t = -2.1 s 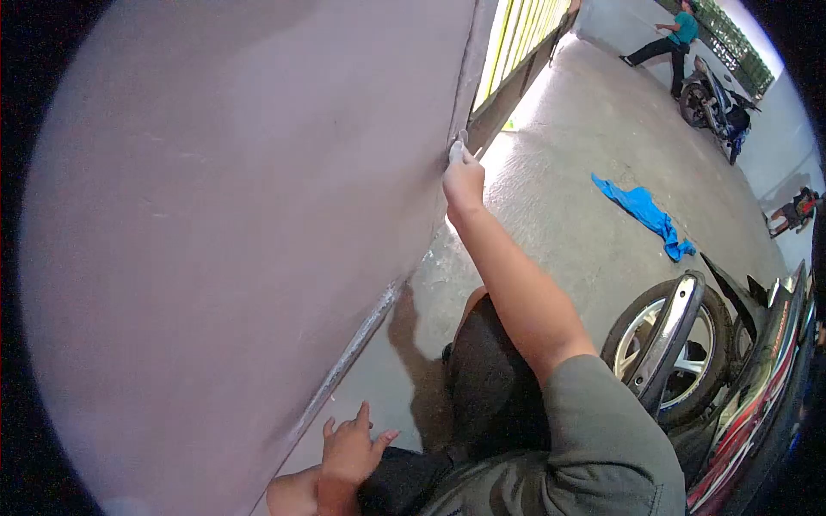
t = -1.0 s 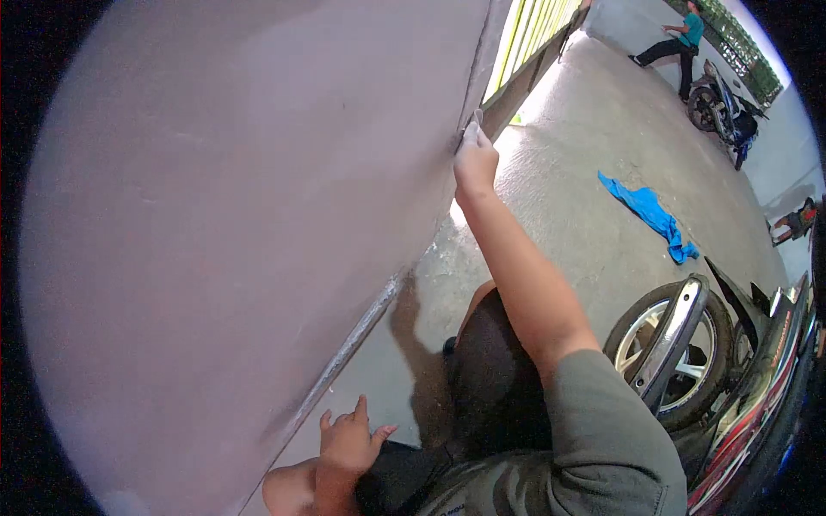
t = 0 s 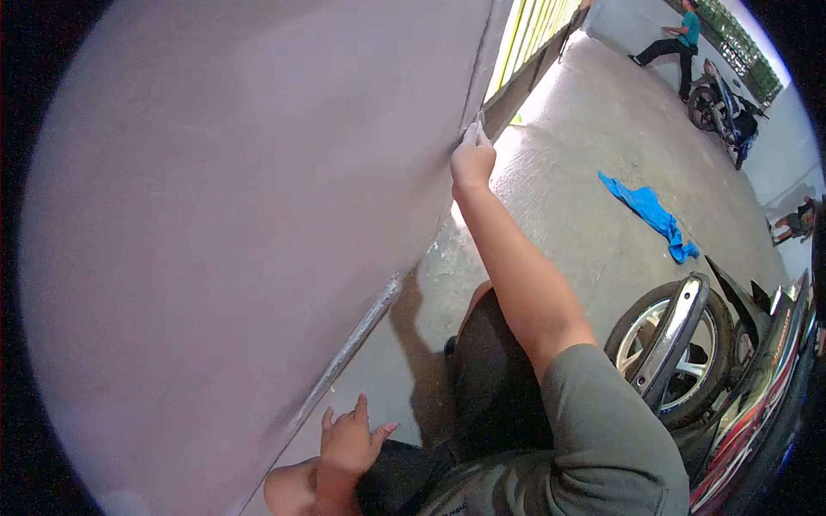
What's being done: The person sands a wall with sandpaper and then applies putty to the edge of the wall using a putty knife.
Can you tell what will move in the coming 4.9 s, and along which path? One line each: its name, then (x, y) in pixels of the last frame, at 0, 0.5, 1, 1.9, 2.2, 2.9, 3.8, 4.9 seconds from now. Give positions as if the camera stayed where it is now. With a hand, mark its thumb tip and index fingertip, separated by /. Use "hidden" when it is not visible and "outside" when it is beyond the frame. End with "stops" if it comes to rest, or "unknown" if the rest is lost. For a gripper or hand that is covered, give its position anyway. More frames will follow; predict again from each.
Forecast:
folded gray sandpaper: (474, 128) (503, 130) (505, 109) (482, 97) (478, 107) stops
right hand: (470, 128)/(466, 127) (528, 130)/(510, 124) (507, 110)/(506, 112) (477, 111)/(483, 94) (471, 113)/(478, 99) (471, 117)/(469, 111) (475, 113)/(469, 111) (475, 116)/(462, 119)

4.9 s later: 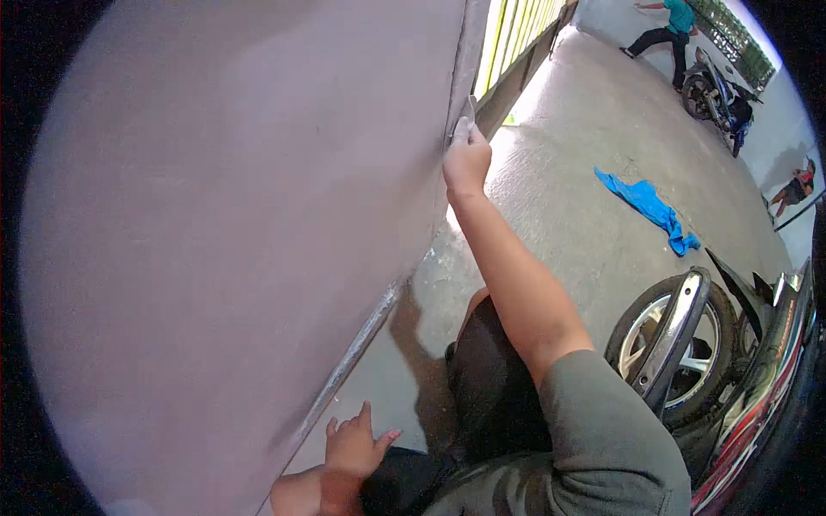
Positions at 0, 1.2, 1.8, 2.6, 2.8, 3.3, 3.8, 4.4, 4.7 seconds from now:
folded gray sandpaper: (466, 115) (458, 117) (461, 128) (460, 138) (453, 152) (454, 153) (455, 147) (464, 138) (464, 136)
right hand: (461, 123)/(449, 127) (460, 116)/(456, 111) (460, 133)/(448, 133) (456, 141)/(446, 142) (459, 142)/(438, 143) (450, 147)/(438, 148) (453, 144)/(441, 146) (463, 134)/(447, 137) (462, 132)/(448, 134)

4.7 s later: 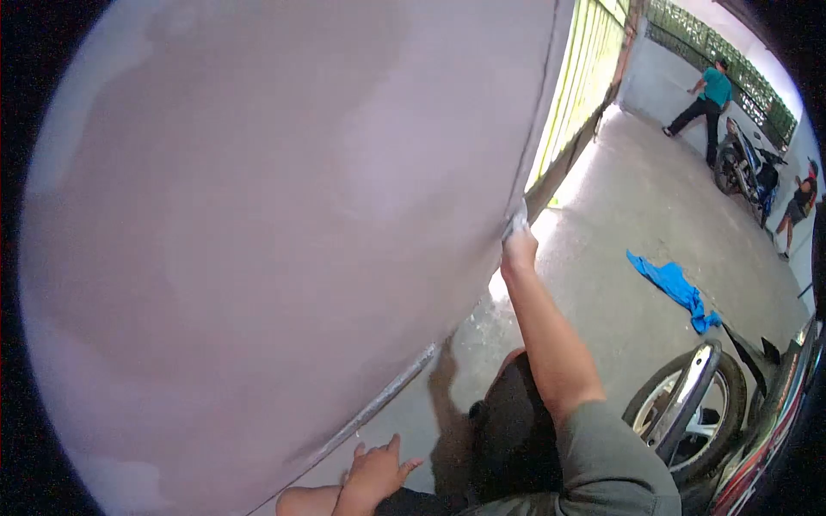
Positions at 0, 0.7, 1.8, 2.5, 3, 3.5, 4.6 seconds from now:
folded gray sandpaper: (518, 218) (518, 213) (502, 240) (504, 241) (504, 241) (506, 240) (514, 231)
right hand: (516, 214)/(504, 214) (516, 209)/(508, 207) (507, 220)/(498, 221) (503, 222)/(496, 224) (500, 227)/(498, 224) (502, 226)/(501, 222) (509, 225)/(505, 221)

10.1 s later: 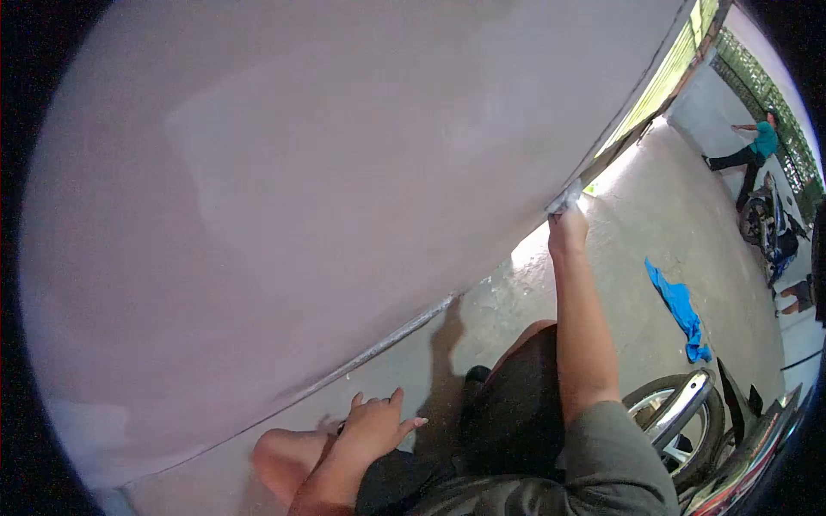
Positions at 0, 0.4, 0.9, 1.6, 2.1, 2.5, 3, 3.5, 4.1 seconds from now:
folded gray sandpaper: (565, 199) (559, 206) (557, 206) (568, 192) (584, 175) (583, 178) (565, 193) (555, 204) (571, 189)
right hand: (564, 187)/(555, 188) (557, 192)/(546, 193) (558, 193)/(550, 192) (576, 182)/(563, 180) (587, 170)/(575, 166) (581, 176)/(572, 173) (567, 188)/(559, 184) (551, 195)/(553, 193) (573, 184)/(561, 186)

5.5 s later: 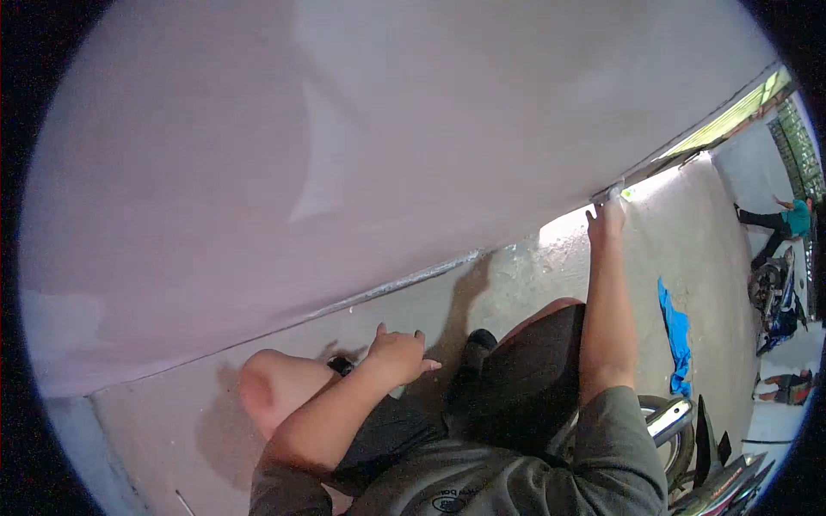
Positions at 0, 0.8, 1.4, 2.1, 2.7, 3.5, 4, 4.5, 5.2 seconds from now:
folded gray sandpaper: (609, 193) (622, 186) (619, 185) (610, 187) (636, 176) (632, 182) (641, 174) (650, 199) (626, 183)
left hand: (436, 366)/(414, 339) (438, 364)/(416, 335) (436, 363)/(415, 339) (486, 340)/(464, 296) (458, 354)/(440, 311) (447, 355)/(427, 318) (442, 351)/(417, 325) (439, 348)/(416, 322) (443, 347)/(424, 316)
right hand: (621, 181)/(612, 183) (627, 178)/(617, 175) (625, 178)/(614, 173) (615, 187)/(605, 186) (640, 176)/(630, 171) (636, 178)/(627, 170) (640, 171)/(630, 166) (654, 195)/(655, 196) (633, 176)/(624, 174)

